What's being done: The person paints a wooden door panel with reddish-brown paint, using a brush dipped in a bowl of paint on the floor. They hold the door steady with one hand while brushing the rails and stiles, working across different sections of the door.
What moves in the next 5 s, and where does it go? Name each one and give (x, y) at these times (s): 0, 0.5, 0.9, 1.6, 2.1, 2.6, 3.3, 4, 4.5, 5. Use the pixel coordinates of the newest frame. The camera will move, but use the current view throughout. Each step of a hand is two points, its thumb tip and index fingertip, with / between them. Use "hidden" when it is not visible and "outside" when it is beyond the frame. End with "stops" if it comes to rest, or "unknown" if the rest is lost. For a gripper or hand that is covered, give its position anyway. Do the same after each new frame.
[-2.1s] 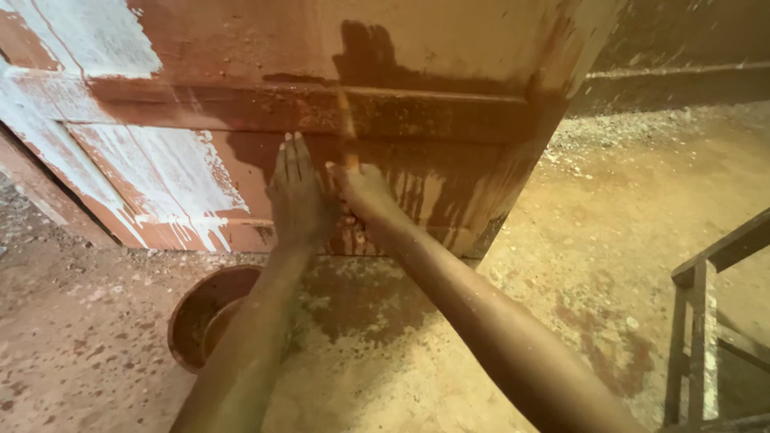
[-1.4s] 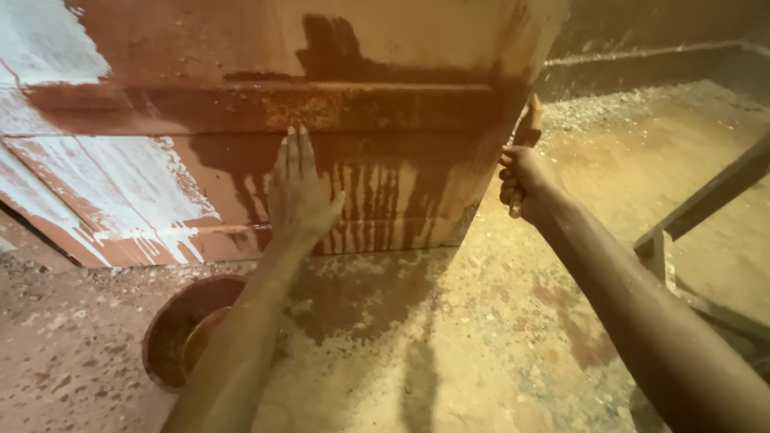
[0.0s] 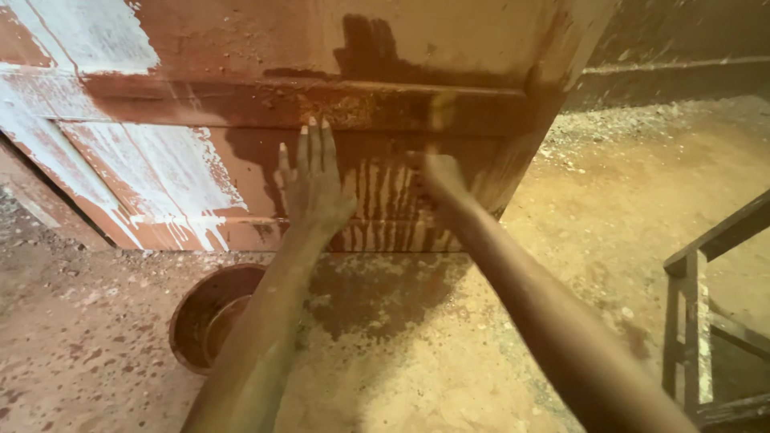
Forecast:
wooden-handled paintbrush: (434, 142) (424, 154) (418, 150) (454, 160) (396, 145) (437, 143) (479, 145) (452, 130) (448, 139) (432, 148)
left hand: (354, 173)/(322, 120) (352, 173)/(318, 126) (329, 141)/(309, 130) (338, 140)/(325, 123) (339, 139)/(331, 128) (367, 136)/(350, 126) (378, 140)/(359, 128) (368, 129)/(347, 121) (376, 133)/(351, 119) (345, 131)/(324, 120)
right hand: (424, 150)/(403, 159) (411, 167)/(396, 172) (411, 158)/(388, 166) (442, 166)/(424, 177) (398, 157)/(380, 182) (430, 141)/(416, 166) (465, 148)/(443, 179) (447, 126)/(423, 149) (433, 143)/(417, 164) (430, 155)/(406, 168)

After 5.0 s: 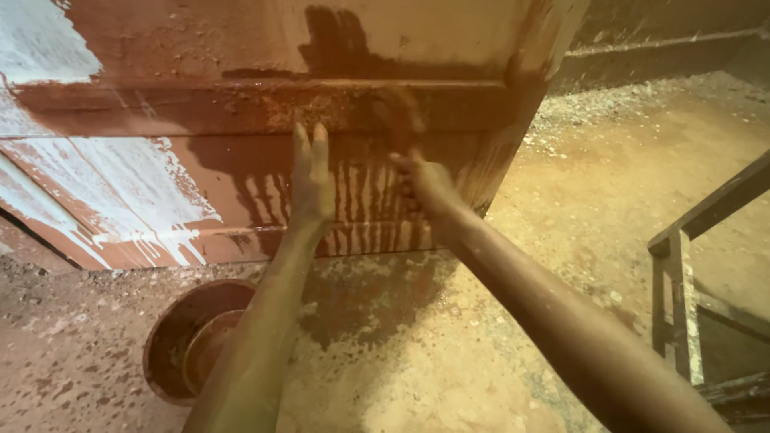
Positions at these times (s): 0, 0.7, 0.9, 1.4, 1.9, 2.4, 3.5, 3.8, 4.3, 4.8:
wooden-handled paintbrush: (413, 144) (363, 147) (326, 155) (491, 153) (346, 144) (438, 147) (434, 136) (523, 147) (320, 156) (478, 153)
left hand: (319, 133)/(297, 121) (303, 134)/(274, 124) (283, 133)/(270, 120) (322, 152)/(319, 117) (296, 135)/(267, 117) (311, 139)/(291, 126) (324, 149)/(299, 122) (335, 155)/(309, 130) (302, 155)/(274, 131) (314, 153)/(293, 131)
right hand: (411, 153)/(388, 167) (359, 157)/(344, 182) (327, 170)/(312, 189) (485, 158)/(457, 174) (343, 172)/(333, 187) (442, 151)/(414, 172) (434, 149)/(405, 170) (510, 156)/(490, 167) (320, 161)/(308, 187) (464, 173)/(448, 183)

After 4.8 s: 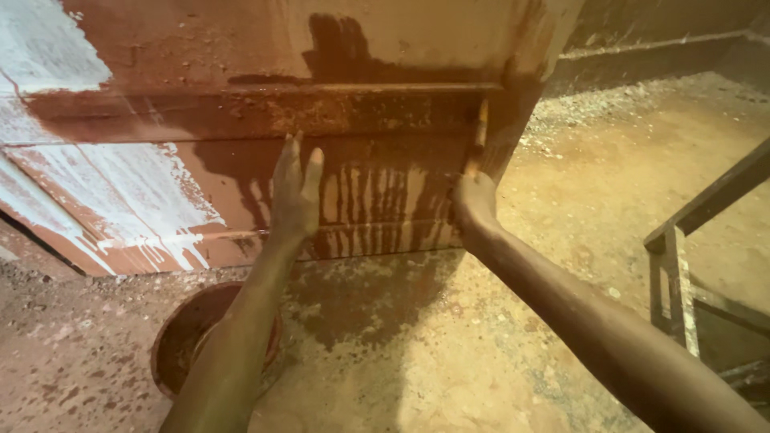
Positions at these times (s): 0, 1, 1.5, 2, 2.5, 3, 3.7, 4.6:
wooden-handled paintbrush: (476, 154) (450, 158) (339, 152) (419, 155) (302, 166) (405, 157) (459, 148) (460, 144)
left hand: (316, 156)/(295, 135) (327, 151)/(304, 139) (275, 137)/(254, 129) (282, 140)/(270, 131) (221, 156)/(215, 144) (289, 143)/(272, 129) (293, 150)/(275, 133) (310, 142)/(288, 128)
right hand: (463, 174)/(447, 184) (430, 167)/(409, 187) (346, 147)/(316, 183) (398, 172)/(383, 174) (306, 175)/(292, 213) (393, 164)/(380, 182) (446, 169)/(437, 174) (444, 156)/(428, 167)

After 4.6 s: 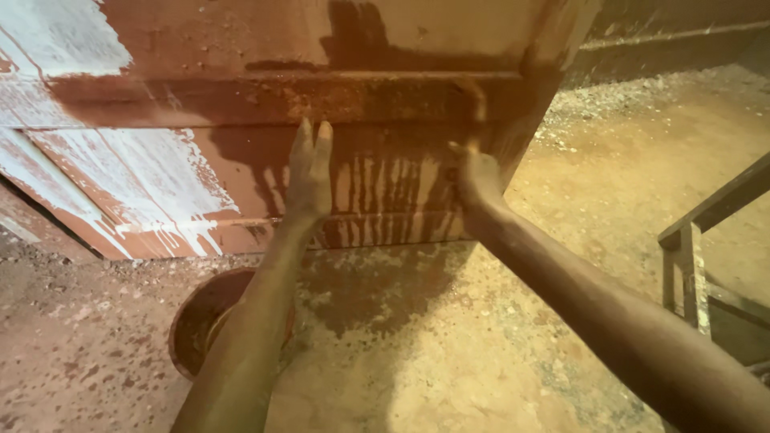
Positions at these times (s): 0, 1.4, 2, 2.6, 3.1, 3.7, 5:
wooden-handled paintbrush: (474, 135) (381, 135) (290, 132) (394, 136) (271, 143) (389, 149) (337, 147)
left hand: (324, 130)/(302, 117) (396, 138)/(402, 153) (302, 127)/(325, 144) (398, 141)/(398, 171) (295, 136)/(297, 152) (396, 154)/(387, 177) (347, 141)/(347, 165)
right hand: (458, 147)/(441, 158) (443, 128)/(448, 114) (433, 115)/(451, 86) (442, 113)/(456, 100) (441, 109)/(452, 110) (441, 109)/(457, 102) (429, 107)/(453, 85)

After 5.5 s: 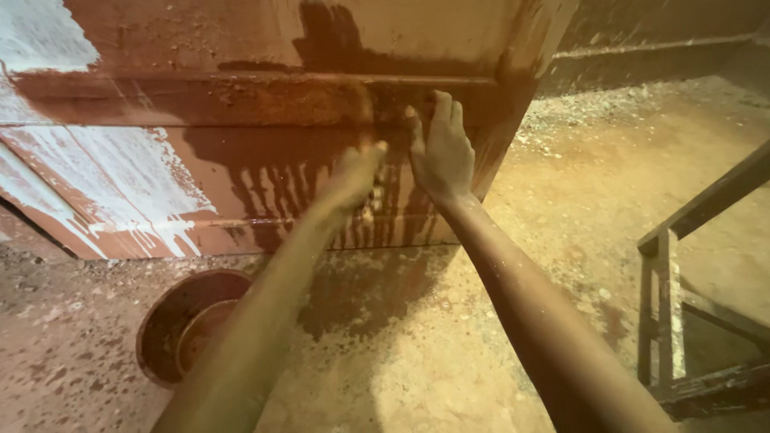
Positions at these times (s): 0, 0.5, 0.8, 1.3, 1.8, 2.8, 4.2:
wooden-handled paintbrush: (367, 142) (312, 145) (311, 142) (359, 132) (251, 139) (274, 137) (352, 141)
left hand: (379, 149)/(380, 172) (330, 148)/(313, 173) (331, 141)/(334, 155) (356, 133)/(363, 159) (265, 132)/(266, 152) (292, 138)/(282, 158) (361, 142)/(370, 177)
right hand: (411, 110)/(434, 92) (402, 106)/(426, 89) (409, 109)/(432, 93) (407, 110)/(423, 102) (411, 110)/(427, 101) (403, 112)/(426, 96) (396, 122)/(414, 100)

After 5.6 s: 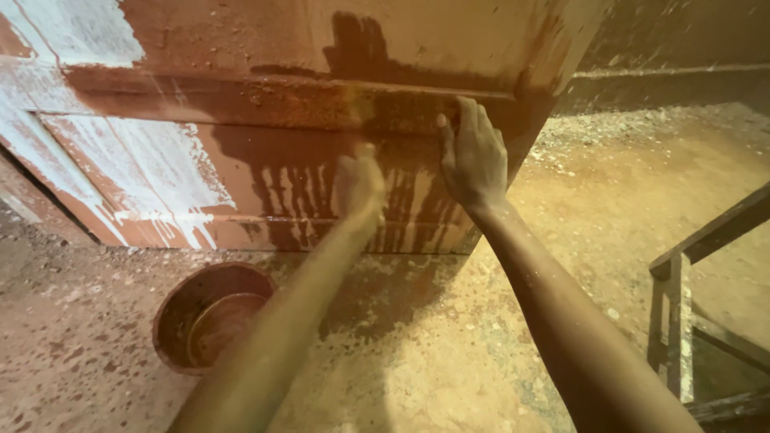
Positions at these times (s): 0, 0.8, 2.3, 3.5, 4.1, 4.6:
wooden-handled paintbrush: (360, 144) (425, 164) (285, 150) (378, 144) (296, 139) (404, 162)
left hand: (362, 144)/(360, 167) (424, 166)/(422, 201) (298, 143)/(293, 161) (381, 141)/(377, 163) (301, 135)/(304, 156) (403, 155)/(395, 182)
right hand: (442, 118)/(457, 99) (446, 120)/(460, 102) (434, 126)/(444, 115) (434, 126)/(451, 110) (433, 129)/(454, 108) (439, 126)/(464, 99)

